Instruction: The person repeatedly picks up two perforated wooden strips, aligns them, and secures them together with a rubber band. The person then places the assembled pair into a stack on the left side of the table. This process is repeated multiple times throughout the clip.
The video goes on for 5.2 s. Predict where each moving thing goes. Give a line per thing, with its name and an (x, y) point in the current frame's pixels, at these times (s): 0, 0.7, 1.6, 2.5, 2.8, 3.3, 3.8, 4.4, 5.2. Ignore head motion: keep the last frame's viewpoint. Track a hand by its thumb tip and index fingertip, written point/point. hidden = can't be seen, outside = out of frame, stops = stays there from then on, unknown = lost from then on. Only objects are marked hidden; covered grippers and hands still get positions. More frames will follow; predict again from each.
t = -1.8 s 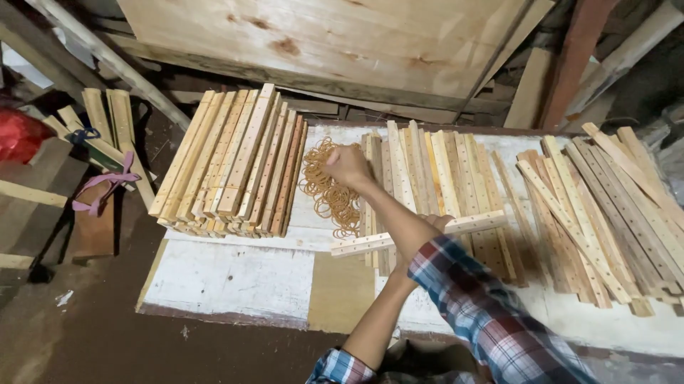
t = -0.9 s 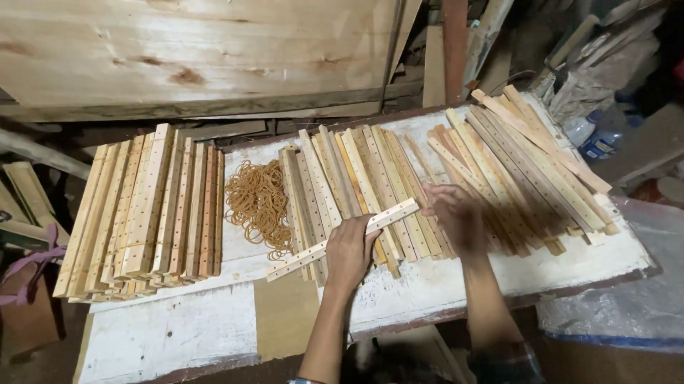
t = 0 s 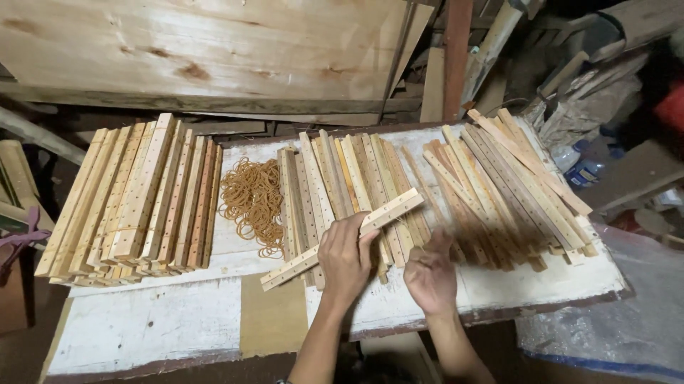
pale perforated wooden strip bundle: (343, 239) (338, 217) (385, 166) (391, 177) (397, 176) (424, 184) (345, 235) (326, 240) (339, 237)
tan rubber band: (393, 224) (416, 239) (412, 236) (405, 250) (406, 253) (342, 257) (279, 261) stops
left hand: (370, 228)/(363, 215) (385, 238)/(388, 223) (408, 222)/(397, 203) (405, 232)/(400, 212) (409, 237)/(404, 217) (387, 246)/(382, 212) (361, 245)/(358, 220) (373, 232)/(366, 220) (368, 233)/(361, 225)
right hand: (447, 241)/(442, 249) (424, 245)/(422, 225) (416, 242)/(424, 224) (412, 255)/(408, 234) (407, 255)/(402, 238) (426, 217)/(430, 192) (411, 208)/(417, 191) (361, 197)/(367, 184) (276, 214)/(276, 209)

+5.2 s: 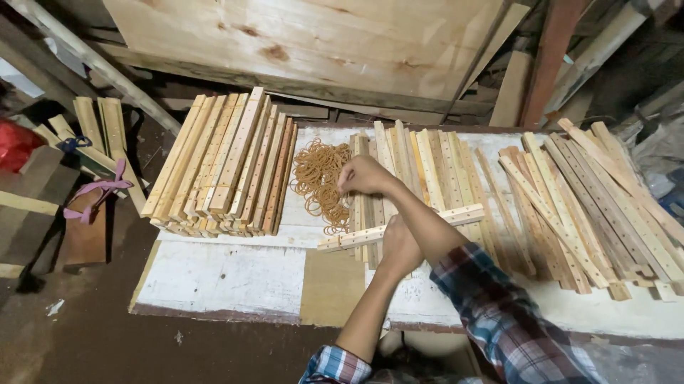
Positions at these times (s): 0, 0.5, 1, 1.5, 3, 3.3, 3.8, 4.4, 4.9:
pale perforated wooden strip bundle: (402, 228) (395, 231) (408, 231) (423, 235) (440, 183) (442, 181) (416, 198) (225, 150) (225, 148)
tan rubber band: (340, 241) (338, 242) (344, 233) (355, 255) (398, 127) (400, 123) (396, 127) (202, 85) hidden
tan rubber band: (343, 194) (451, 187) (469, 228) (470, 241) (496, 251) (494, 249) (438, 269) hidden hidden
left hand: (433, 228)/(425, 219) (443, 234)/(436, 212) (457, 239)/(452, 223) (470, 232)/(464, 211) (476, 228)/(460, 220) (477, 228)/(461, 221) (440, 254)/(430, 225) (249, 189)/(235, 175) (218, 164)/(218, 156)
right hand: (342, 196)/(342, 191) (457, 183)/(452, 177) (458, 240)/(471, 205) (532, 264)/(517, 284) (478, 252)/(502, 238) (476, 253)/(498, 238) (435, 277)/(442, 246) (233, 215)/(247, 179) (216, 165)/(232, 144)

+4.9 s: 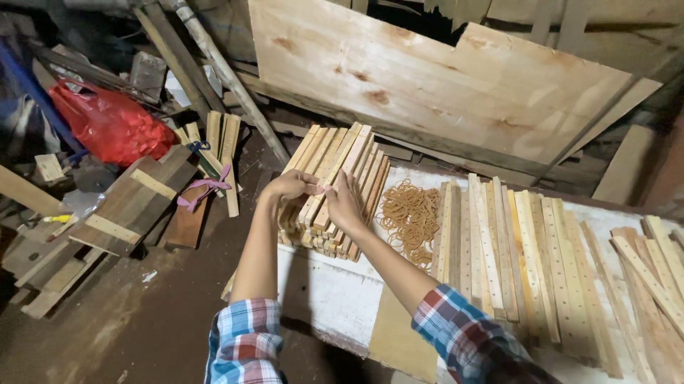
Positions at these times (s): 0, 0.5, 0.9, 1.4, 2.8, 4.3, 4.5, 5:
thin tan wooden strip: (613, 295) (613, 295) (613, 295) (613, 295) (613, 295) (595, 280) stops
light perforated wooden strip: (655, 297) (655, 297) (655, 297) (655, 297) (655, 297) (638, 295) (633, 292) (604, 285)
left hand: (319, 185)/(319, 178) (322, 192)/(324, 180) (333, 200)/(331, 181) (555, 333)/(568, 312) (609, 346)/(604, 321) (631, 362)/(639, 358) (627, 366)/(636, 361) (614, 360)/(627, 337)
right hand: (325, 186)/(340, 171) (326, 203)/(342, 171) (332, 217)/(347, 181) (499, 359)/(497, 353) (607, 358)/(607, 352) (642, 360)/(648, 352) (631, 358)/(638, 351) (605, 346)/(610, 333)

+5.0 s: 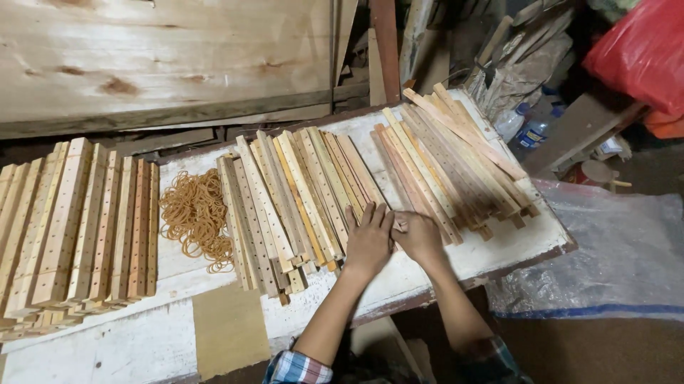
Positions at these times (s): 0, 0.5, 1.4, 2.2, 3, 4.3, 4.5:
gray-brown perforated wooden strip: hidden hidden (386, 181) (364, 181) (370, 186) stops
cream wooden strip: (417, 162) (417, 162) (417, 162) (417, 162) (417, 162) (404, 174) (407, 172)
left hand: (389, 240)/(393, 216) (393, 237)/(389, 214) (399, 233)/(387, 206) (387, 216)/(383, 199) (407, 227)/(403, 209) (445, 203)/(429, 198) (441, 207)/(426, 200)
right hand: (389, 229)/(391, 215) (392, 235)/(391, 212) (400, 230)/(405, 215) (387, 242)/(389, 218) (435, 208)/(445, 196) (435, 207)/(435, 208) (438, 209)/(440, 210)

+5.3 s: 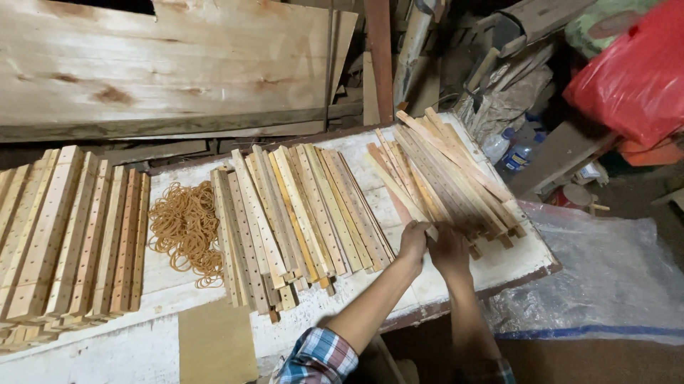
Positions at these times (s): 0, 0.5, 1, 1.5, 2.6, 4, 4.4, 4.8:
pinkish perforated wooden strip pair: (394, 197) (394, 197) (399, 199) (401, 197) (404, 206) (352, 245) (353, 267) (313, 274)
left hand: (432, 223)/(424, 223) (434, 234)/(426, 225) (433, 225)/(405, 222) (430, 225)/(406, 225) (432, 233)/(407, 221) (360, 306)/(356, 258) (332, 320)/(344, 272) (269, 301)/(288, 271)
right hand: (426, 233)/(435, 228) (432, 230)/(442, 227) (439, 226)/(444, 211) (428, 231)/(431, 236) (429, 229)/(439, 232) (360, 278)/(366, 244) (366, 251)/(375, 226) (371, 228)/(404, 191)

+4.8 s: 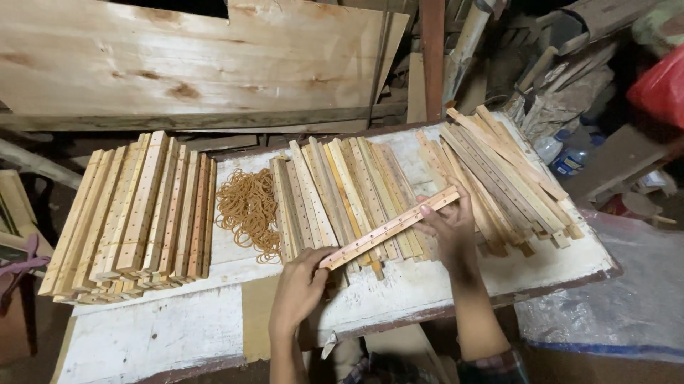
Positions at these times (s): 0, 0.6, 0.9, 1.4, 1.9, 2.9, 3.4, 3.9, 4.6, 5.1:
pinkish perforated wooden strip pair: (383, 233) (339, 249) (332, 244) (329, 239) (341, 237) (328, 239) (325, 242) (325, 247) (317, 256) (302, 238)
tan rubber band: hidden hidden hidden hidden (254, 213) (394, 200) (378, 213) (373, 222) (382, 242) (380, 241)
left hand: (323, 272)/(340, 247) (373, 242)/(372, 227) (365, 237)/(364, 224) (362, 233)/(357, 222) (357, 235)/(355, 232) (361, 233)/(355, 220) (362, 233)/(356, 220) (369, 233)/(366, 221) (375, 242)/(371, 221) (356, 221)/(353, 203)
right hand: (423, 209)/(455, 177) (386, 223)/(415, 198) (376, 223)/(402, 199) (358, 213)/(380, 181) (259, 221)/(260, 222) (387, 195)/(393, 189) (376, 219)/(375, 204) (379, 228)/(385, 204) (386, 259)/(407, 238) (387, 278)/(388, 279)

